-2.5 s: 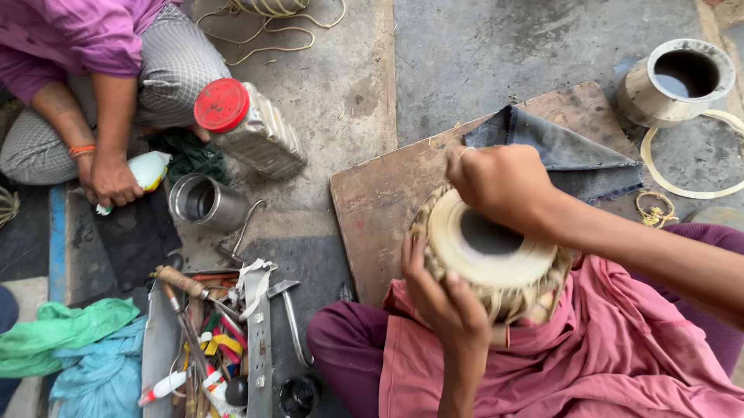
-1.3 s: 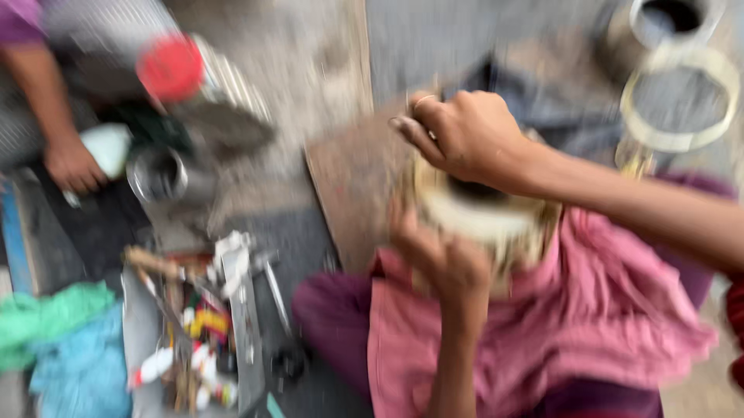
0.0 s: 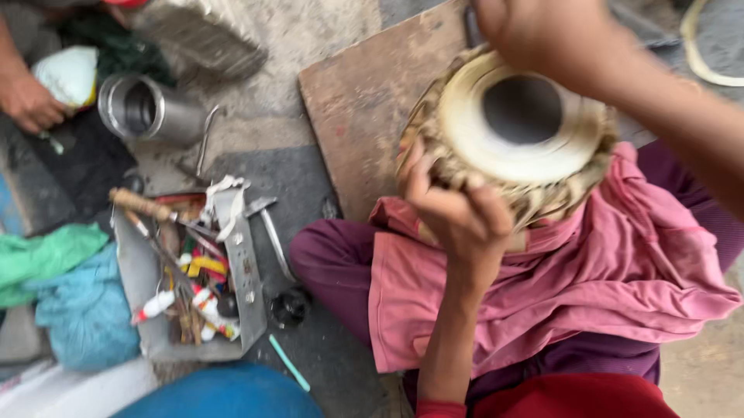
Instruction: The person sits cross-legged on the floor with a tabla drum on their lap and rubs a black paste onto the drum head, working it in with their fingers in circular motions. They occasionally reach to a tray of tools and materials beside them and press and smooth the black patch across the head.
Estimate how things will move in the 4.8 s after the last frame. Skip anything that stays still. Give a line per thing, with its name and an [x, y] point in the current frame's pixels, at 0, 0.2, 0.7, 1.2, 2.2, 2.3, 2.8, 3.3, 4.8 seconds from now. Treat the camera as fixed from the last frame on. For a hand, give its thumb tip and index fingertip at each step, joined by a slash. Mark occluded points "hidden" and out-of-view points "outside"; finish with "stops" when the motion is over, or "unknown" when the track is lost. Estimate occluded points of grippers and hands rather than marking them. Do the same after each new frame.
tabla drum: [514, 130] [510, 130] [506, 128] [523, 125] [483, 210] [489, 209] [490, 208] [483, 203] [480, 203]
smooth black polishing stone: hidden hidden hidden hidden hidden hidden [628, 112] [610, 117] [605, 116]
left hand: [483, 169]/[429, 143] [478, 170]/[426, 143] [484, 168]/[444, 144] [488, 187]/[450, 160] [433, 268]/[411, 232] [438, 275]/[413, 237] [446, 293]/[426, 247] [569, 265]/[506, 195] [506, 313]/[456, 267]
right hand: [475, 60]/[489, 54] [459, 90]/[488, 88] [487, 121]/[502, 117] [479, 122]/[498, 103] [573, 94]/[575, 77] [626, 75]/[607, 76] [661, 66]/[655, 64] [678, 65]/[636, 69] [666, 68]/[640, 79]

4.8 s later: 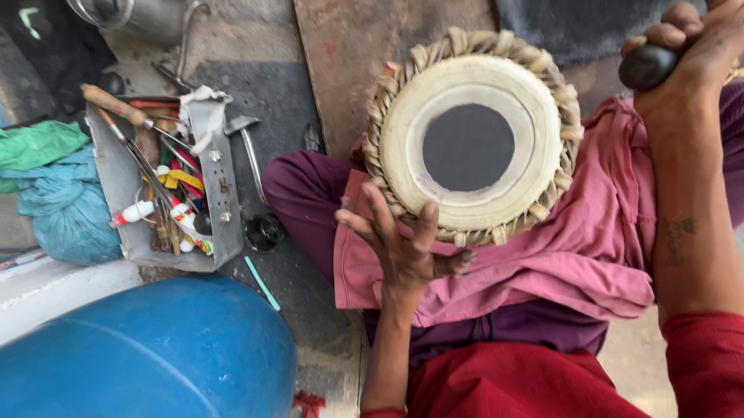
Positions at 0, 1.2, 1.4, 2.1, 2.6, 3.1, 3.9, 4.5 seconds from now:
tabla drum: [471, 142] [467, 138] [442, 137] [402, 141] [415, 128] [397, 118] [411, 108] [399, 94]
left hand: [475, 263]/[430, 207] [534, 98]/[516, 96] [538, 100]/[520, 97] [418, 52]/[412, 52] [425, 36]/[422, 30] [440, 50]/[440, 39] [477, 45]/[485, 29] [459, 59]/[470, 38]
right hand: [741, 11]/[705, 23] [569, 68]/[545, 49] [549, 57]/[517, 46] [476, 35]/[455, 42] [498, 26]/[472, 36] [485, 16]/[463, 19] [509, 22]/[491, 23] [503, 23]/[493, 27]

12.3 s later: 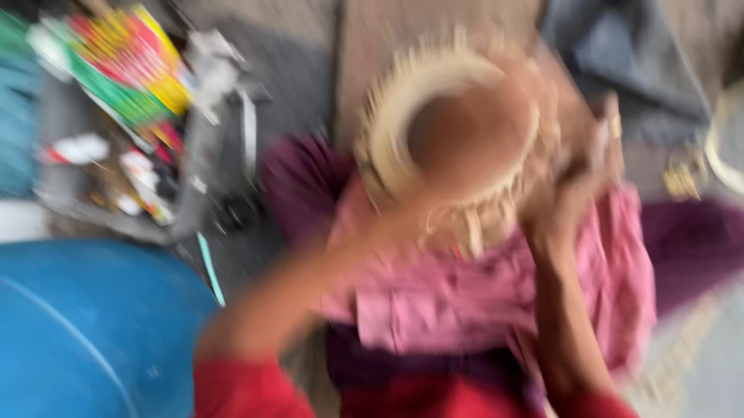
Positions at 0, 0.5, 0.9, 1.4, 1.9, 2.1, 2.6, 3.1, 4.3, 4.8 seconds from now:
tabla drum: [458, 137] [466, 133] [492, 142] [503, 195] [517, 180] [517, 180] [511, 184] [511, 187] [538, 163] [555, 160]
smooth black polishing stone: hidden hidden hidden hidden [487, 316] [493, 315] [677, 305] hidden hidden hidden
right hand: [604, 134]/[572, 148] [622, 130]/[578, 147] [637, 128]/[590, 130] [621, 199]/[604, 196] [598, 245]/[615, 215] [491, 308]/[508, 266] [661, 292]/[654, 295] [691, 296]/[678, 284] [524, 84]/[535, 46] [595, 37]/outside

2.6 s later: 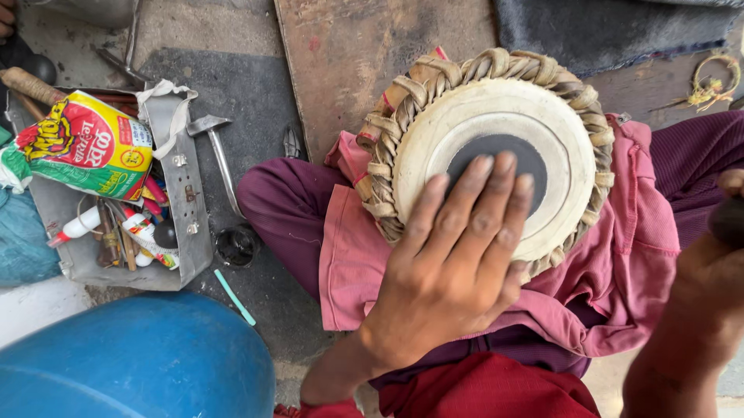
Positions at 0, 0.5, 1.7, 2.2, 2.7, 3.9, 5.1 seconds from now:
tabla drum: [488, 166] [488, 169] [512, 138] [532, 128] [467, 158] [473, 176] [467, 180]
smooth black polishing stone: [729, 222] hidden hidden hidden hidden [551, 313] [551, 313]
dark blue-grey cloth: [604, 33] [604, 33] [604, 33] [604, 33] [604, 33] outside outside
left hand: [520, 252]/[521, 175] [546, 247]/[543, 177] [464, 222]/[417, 163] [493, 187]/[447, 130] [380, 233]/[357, 198] [527, 186]/[479, 98] [517, 181]/[483, 100]
right hand: [705, 216]/[698, 220] [742, 214]/[725, 202] [469, 54]/[469, 6] outside [632, 160]/[658, 142] outside outside

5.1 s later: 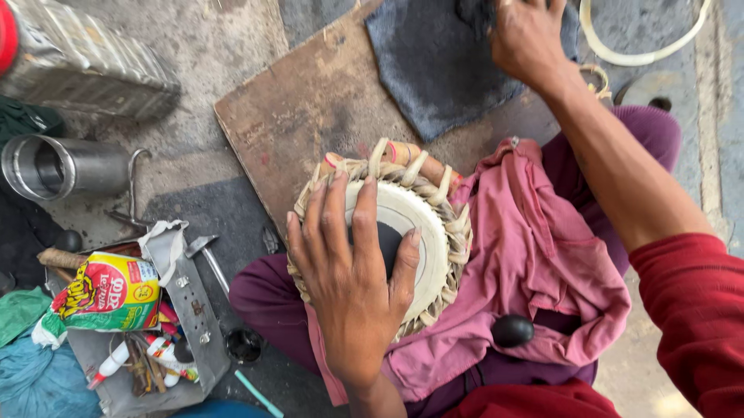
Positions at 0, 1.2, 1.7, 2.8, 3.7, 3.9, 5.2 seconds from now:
right hand: [491, 31]/[487, 6] [468, 58]/[470, 27] [489, 53]/[482, 42] [487, 41]/[488, 34] [493, 36]/[476, 18] [481, 47]/[468, 36] [477, 70]/[474, 44]

